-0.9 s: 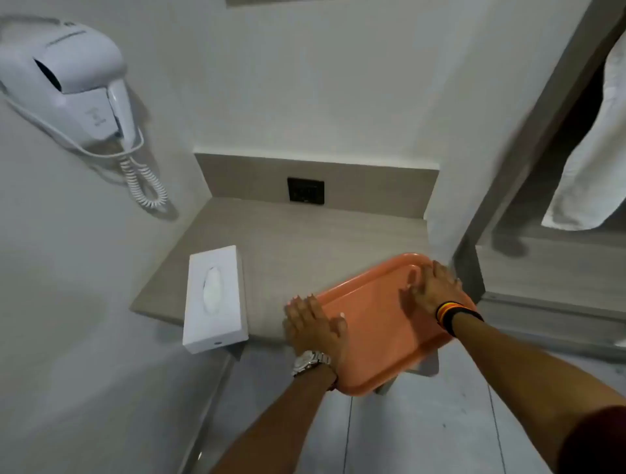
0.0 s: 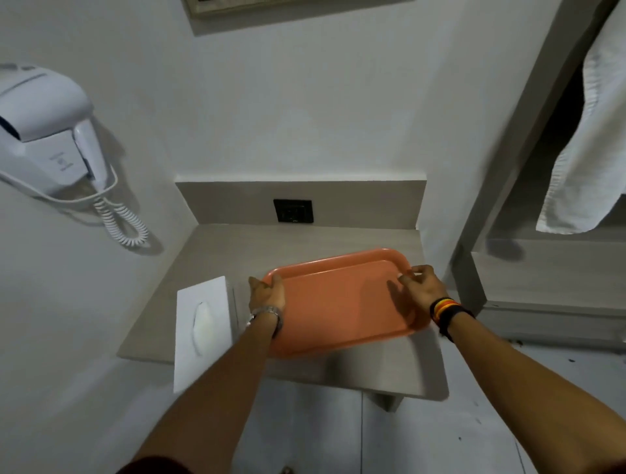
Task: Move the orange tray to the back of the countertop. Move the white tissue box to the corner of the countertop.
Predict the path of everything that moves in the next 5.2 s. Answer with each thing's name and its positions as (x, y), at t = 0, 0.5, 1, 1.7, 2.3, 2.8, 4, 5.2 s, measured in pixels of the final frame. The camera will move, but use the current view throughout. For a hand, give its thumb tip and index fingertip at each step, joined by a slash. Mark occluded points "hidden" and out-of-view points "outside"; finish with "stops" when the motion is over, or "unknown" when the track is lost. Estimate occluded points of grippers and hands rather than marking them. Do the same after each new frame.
orange tray: (344, 302) (320, 264) (315, 262) (314, 252) stops
white tissue box: (204, 330) (204, 330) (204, 330) (204, 330) (204, 330) (218, 329) (211, 259) (199, 246)
left hand: (274, 275)/(252, 279) (258, 232)/(245, 229) (282, 278)/(271, 262) (281, 292)/(270, 269) (233, 289)/(215, 271) (174, 343)/(172, 344) (164, 255)/(173, 265) (204, 291)/(187, 267)
right hand: (399, 275)/(412, 271) (365, 252)/(375, 254) (335, 296)/(349, 275) (331, 303)/(344, 278) (280, 297)/(287, 270) (216, 346)/(223, 328) (196, 265)/(209, 252) (218, 327)/(231, 300)

